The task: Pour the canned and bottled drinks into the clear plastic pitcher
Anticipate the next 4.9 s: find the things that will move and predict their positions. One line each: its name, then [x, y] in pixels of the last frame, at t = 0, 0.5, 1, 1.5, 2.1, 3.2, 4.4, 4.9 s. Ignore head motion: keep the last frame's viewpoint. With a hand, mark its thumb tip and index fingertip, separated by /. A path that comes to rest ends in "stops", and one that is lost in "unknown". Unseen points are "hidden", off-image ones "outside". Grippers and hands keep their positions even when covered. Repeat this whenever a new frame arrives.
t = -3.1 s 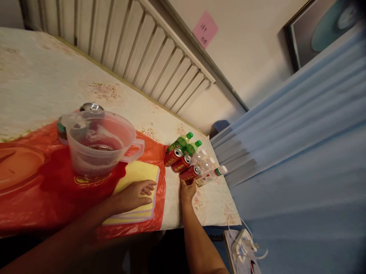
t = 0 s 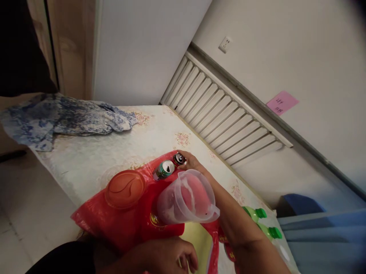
red drink can with black rim band: [179, 160] [211, 173] [227, 256] [208, 273] outside [199, 268] [193, 219] [191, 219]
clear plastic pitcher: [184, 199] [184, 199] [184, 199] [184, 199] [184, 199] [209, 193] outside outside
left hand: outside outside/[200, 273] outside/[207, 241] outside/[204, 255] outside/[203, 257] outside/[202, 252] [186, 234]/[194, 206] [184, 235]/[192, 209]
right hand: [176, 161]/[177, 152] [206, 178]/[209, 164] [236, 268]/[239, 233] outside/[221, 252] [225, 270]/[224, 237] [247, 199]/[250, 219] [304, 267]/outside [291, 256]/outside

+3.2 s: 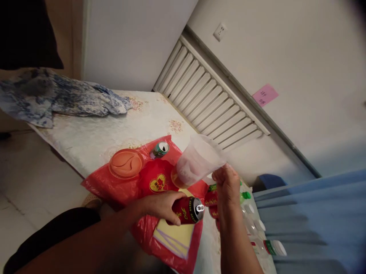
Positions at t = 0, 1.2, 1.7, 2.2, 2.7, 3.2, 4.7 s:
red drink can with black rim band: [188, 210] [184, 183] [182, 183] stops
clear plastic pitcher: [197, 161] [229, 213] [226, 211] [224, 207] [223, 205] stops
left hand: [177, 226]/[190, 204] [179, 194]/[185, 176] stops
right hand: [224, 163]/[225, 177] [255, 199]/[262, 215] [248, 194]/[258, 210] [243, 188]/[253, 203] [239, 184]/[251, 198] [235, 183]/[247, 196] [233, 181]/[242, 192]

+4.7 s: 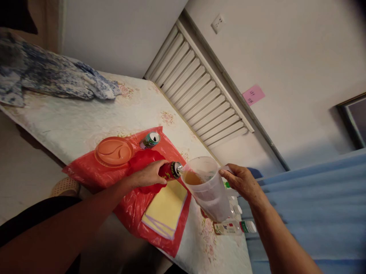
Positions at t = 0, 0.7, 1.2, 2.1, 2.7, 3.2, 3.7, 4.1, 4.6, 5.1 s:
red drink can with black rim band: [170, 171] [171, 171] [170, 171] [171, 171] [170, 172] [170, 173] [170, 173] [173, 184] [175, 203] [177, 202]
clear plastic pitcher: [208, 189] [209, 189] [209, 189] [209, 189] [209, 190] [207, 190] [203, 184] [201, 164] [172, 153] [167, 159]
left hand: [166, 181]/[172, 167] [166, 181]/[171, 167] [166, 181]/[171, 167] [166, 182]/[171, 167] [165, 182]/[171, 169] [165, 182]/[171, 168] [165, 183]/[171, 168] [163, 197]/[175, 176] [161, 219]/[177, 196] [165, 216]/[180, 195]
right hand: [218, 170]/[226, 179] [219, 170]/[228, 180] [219, 170]/[228, 180] [219, 170]/[228, 180] [219, 171]/[227, 180] [217, 171]/[225, 181] [222, 171]/[228, 182] [231, 157]/[231, 172] [201, 151]/[201, 162] [197, 165]/[188, 167]

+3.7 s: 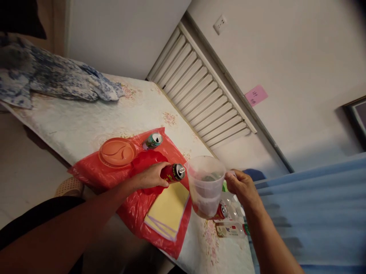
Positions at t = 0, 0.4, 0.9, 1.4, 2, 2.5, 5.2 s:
red drink can with black rim band: [173, 174] [175, 185] [177, 204] [179, 203] [191, 211] [205, 233] [221, 223]
clear plastic pitcher: [206, 186] [204, 166] [175, 154] [170, 160] [174, 159] stops
left hand: [168, 184]/[173, 169] [166, 198]/[177, 177] [164, 220]/[180, 197] [168, 217]/[182, 196] [185, 225]/[192, 203] [191, 235]/[193, 212] [174, 204]/[174, 199]
right hand: [225, 173]/[231, 184] [234, 159]/[235, 173] [203, 152]/[204, 164] [199, 166]/[190, 168] [187, 226]/[194, 208] [205, 242]/[207, 228] [217, 225]/[221, 226]

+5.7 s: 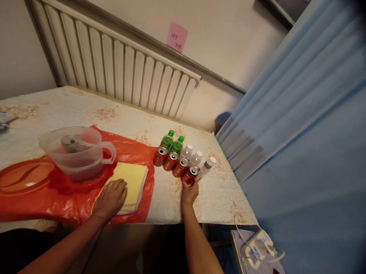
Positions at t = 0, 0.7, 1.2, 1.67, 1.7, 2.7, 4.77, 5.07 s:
green drink can: [71, 144] [71, 144] [71, 144] [71, 144] [71, 144] [71, 144] [64, 146] [37, 147]
left hand: [126, 188]/[127, 184] [126, 188]/[127, 185] [126, 188]/[127, 184] [126, 188]/[127, 184] [126, 188]/[127, 184] [123, 190]/[126, 187] [71, 143]/[66, 142] [39, 143]/[22, 131]
right hand: [185, 179]/[192, 178] [186, 180]/[192, 178] [186, 180]/[192, 179] [187, 182]/[192, 180] [187, 182]/[192, 180] [186, 184]/[191, 182] [139, 192]/[138, 190] [139, 192]/[138, 190]

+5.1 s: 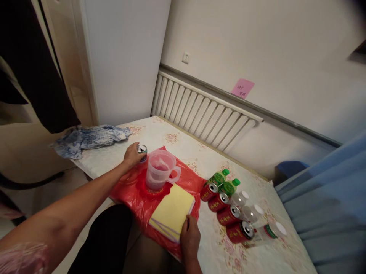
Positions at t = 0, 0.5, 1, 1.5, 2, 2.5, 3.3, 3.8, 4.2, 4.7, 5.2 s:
green drink can: [141, 154] [141, 191] [177, 213] [183, 219] [181, 219] [180, 217] [179, 216] [178, 213] [170, 213] [153, 208] [138, 197]
left hand: [145, 153]/[141, 144] [144, 190]/[139, 176] [176, 218]/[178, 199] [181, 222]/[184, 202] [180, 227]/[178, 202] [181, 224]/[179, 205] [180, 223]/[177, 205] [179, 223]/[176, 205] [170, 223]/[169, 204] [153, 219]/[151, 198] [142, 205]/[137, 188]
right hand: [188, 219]/[186, 216] [191, 221]/[188, 217] [184, 233]/[187, 222] [183, 232]/[187, 217] [184, 232]/[186, 218] [183, 229]/[187, 216] [184, 228]/[187, 216] [184, 229]/[187, 217] [186, 231]/[187, 218] [192, 224]/[191, 221] [182, 177]/[184, 172]

